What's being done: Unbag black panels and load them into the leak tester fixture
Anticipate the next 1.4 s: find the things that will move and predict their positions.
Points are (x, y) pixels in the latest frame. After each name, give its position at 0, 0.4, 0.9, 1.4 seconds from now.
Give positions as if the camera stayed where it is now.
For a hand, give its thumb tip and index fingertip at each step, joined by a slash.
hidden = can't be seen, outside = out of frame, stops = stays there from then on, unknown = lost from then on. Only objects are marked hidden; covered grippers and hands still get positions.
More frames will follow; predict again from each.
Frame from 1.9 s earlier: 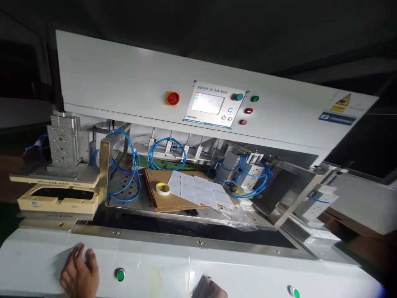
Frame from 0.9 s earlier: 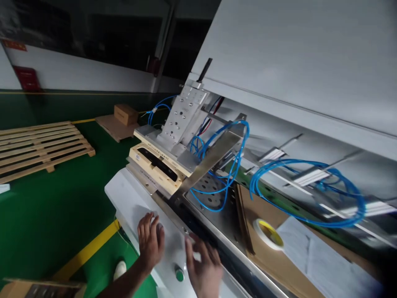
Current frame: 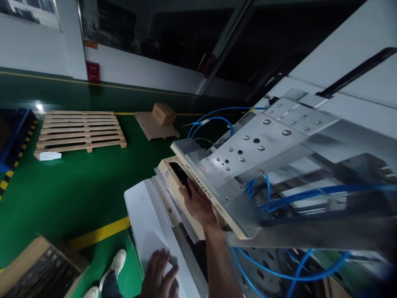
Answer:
black panel: (184, 180) (189, 190) (187, 189) (187, 194)
right hand: (184, 187)/(187, 180) (168, 183)/(175, 169) (174, 193)/(185, 181) outside/(151, 286)

